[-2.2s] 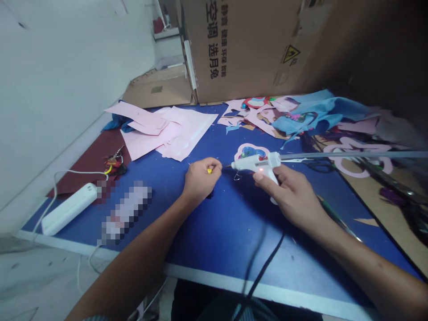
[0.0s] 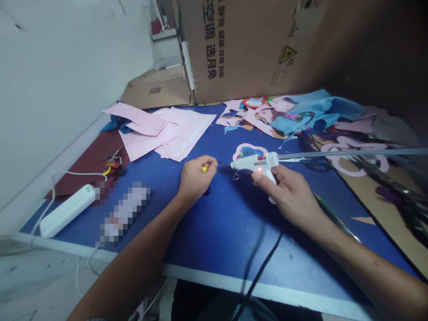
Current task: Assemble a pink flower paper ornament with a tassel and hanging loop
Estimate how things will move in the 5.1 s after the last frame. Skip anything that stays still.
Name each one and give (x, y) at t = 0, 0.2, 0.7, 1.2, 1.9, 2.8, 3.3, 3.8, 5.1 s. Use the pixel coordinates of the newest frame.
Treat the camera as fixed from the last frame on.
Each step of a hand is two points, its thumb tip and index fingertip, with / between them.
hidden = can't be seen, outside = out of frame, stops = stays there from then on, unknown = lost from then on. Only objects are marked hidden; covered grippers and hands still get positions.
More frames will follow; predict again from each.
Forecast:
white hot glue gun: (258, 163) (252, 165) (198, 159) (197, 175) (191, 164) stops
purple tassel with yellow bead: (205, 171) (190, 166) (178, 160) (196, 168) (235, 179) (235, 170) (228, 169) (224, 169) (235, 177)
left hand: (213, 165)/(217, 168) (198, 152)/(200, 155) (188, 139)/(190, 143) (203, 146)/(202, 150) (247, 157)/(244, 164) (249, 166)/(246, 172) (246, 165)/(244, 169) (240, 161)/(239, 165) (245, 162)/(242, 167)
right hand: (252, 172)/(259, 185) (246, 170)/(247, 183) (186, 164)/(195, 170) (195, 165)/(202, 169) (256, 161)/(252, 150) (249, 164)/(247, 168) (257, 155)/(253, 159) (259, 156)/(257, 163) (246, 173)/(244, 170)

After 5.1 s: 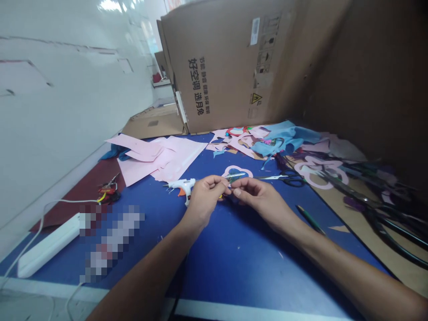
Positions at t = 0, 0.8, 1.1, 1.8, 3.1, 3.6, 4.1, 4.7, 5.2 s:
purple tassel with yellow bead: (223, 196) (226, 202) (226, 203) (226, 204) (226, 203) (228, 205) (224, 215) stops
left hand: (230, 182)/(228, 186) (235, 187)/(235, 193) (236, 189)/(235, 194) (235, 191)/(236, 195) (233, 182)/(236, 190) (239, 185)/(238, 194) stops
right hand: (231, 191)/(230, 189) (235, 187)/(233, 181) (235, 187)/(233, 182) (235, 188)/(233, 183) (238, 183)/(238, 183) (238, 185)/(237, 184) (236, 187)/(236, 187) stops

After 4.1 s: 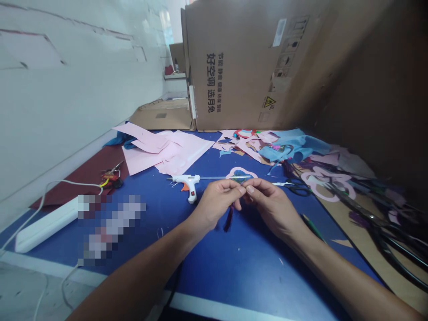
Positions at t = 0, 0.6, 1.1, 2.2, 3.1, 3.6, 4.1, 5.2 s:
left hand: (248, 187)/(245, 195) (247, 190)/(244, 196) (247, 189)/(245, 196) (246, 190)/(244, 198) (243, 192)/(244, 195) (247, 194)/(245, 197) (244, 196)/(244, 198) (243, 188)/(244, 195)

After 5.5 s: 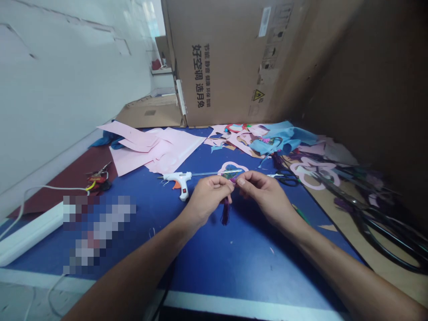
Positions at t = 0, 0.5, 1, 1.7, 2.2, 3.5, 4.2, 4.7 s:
purple tassel with yellow bead: (225, 208) (225, 208) (225, 208) (223, 211) (222, 210) (217, 194) (223, 194) (223, 193)
left hand: (235, 187)/(233, 191) (233, 187)/(232, 190) (234, 185)/(232, 191) (235, 187)/(235, 192) (234, 188)/(233, 191) (224, 174)/(221, 179) (228, 176)/(226, 182) (229, 177)/(227, 182)
right hand: (235, 178)/(237, 186) (245, 170)/(239, 180) (236, 178)/(238, 186) (235, 178)/(238, 187) (242, 172)/(241, 184) (242, 172)/(244, 177) (244, 172)/(247, 175) (235, 182)/(236, 185)

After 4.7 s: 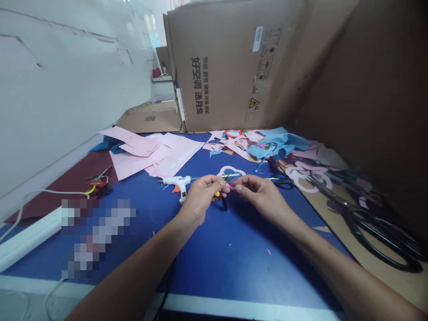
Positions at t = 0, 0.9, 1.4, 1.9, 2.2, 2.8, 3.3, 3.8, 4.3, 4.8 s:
purple tassel with yellow bead: (221, 196) (225, 192) (230, 190) (239, 197) (239, 209) (245, 216) stops
small black-handled scissors: (280, 180) (280, 180) (280, 180) (280, 180) (280, 180) (280, 180) (280, 180) (274, 194) stops
left hand: (227, 180)/(225, 185) (230, 181)/(228, 184) (234, 183)/(231, 186) (215, 178)/(212, 175) (209, 175)/(209, 167) (197, 185)/(205, 174) (193, 189)/(203, 173) (193, 188)/(201, 170) stops
right hand: (233, 186)/(234, 188) (229, 190)/(233, 189) (223, 194)/(230, 188) (232, 202)/(237, 199) (238, 210)/(240, 205) (250, 169)/(247, 163) (243, 169)/(238, 162) (257, 171)/(251, 166) (243, 177)/(237, 164) (247, 175)/(239, 163)

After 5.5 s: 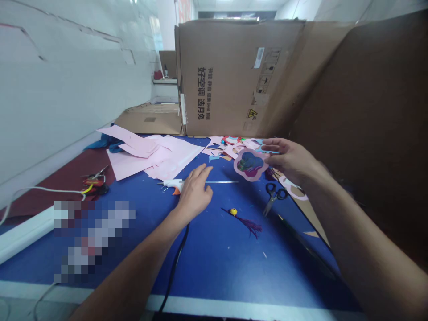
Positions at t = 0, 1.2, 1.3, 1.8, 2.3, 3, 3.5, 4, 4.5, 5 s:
pink paper flower ornament with colorful center: (251, 164) (234, 181) (236, 181) (244, 179) (267, 157) (222, 182) (209, 172) (209, 174) (221, 183) (228, 179)
left hand: (206, 186)/(212, 167) (222, 181)/(219, 168) (218, 180)/(214, 165) (208, 173)/(208, 163) (214, 171)/(211, 166) (217, 176)/(218, 172) (204, 166)/(205, 160) (205, 168)/(206, 164) (217, 174)/(217, 172) (229, 182)/(226, 180)
right hand: (261, 160)/(260, 146) (237, 181)/(238, 179) (239, 180)/(241, 179) (246, 176)/(249, 177) (269, 159)/(274, 162) (251, 186)/(243, 177) (267, 165)/(263, 164) (264, 150)/(261, 151) (239, 178)/(240, 183) (238, 181)/(242, 187)

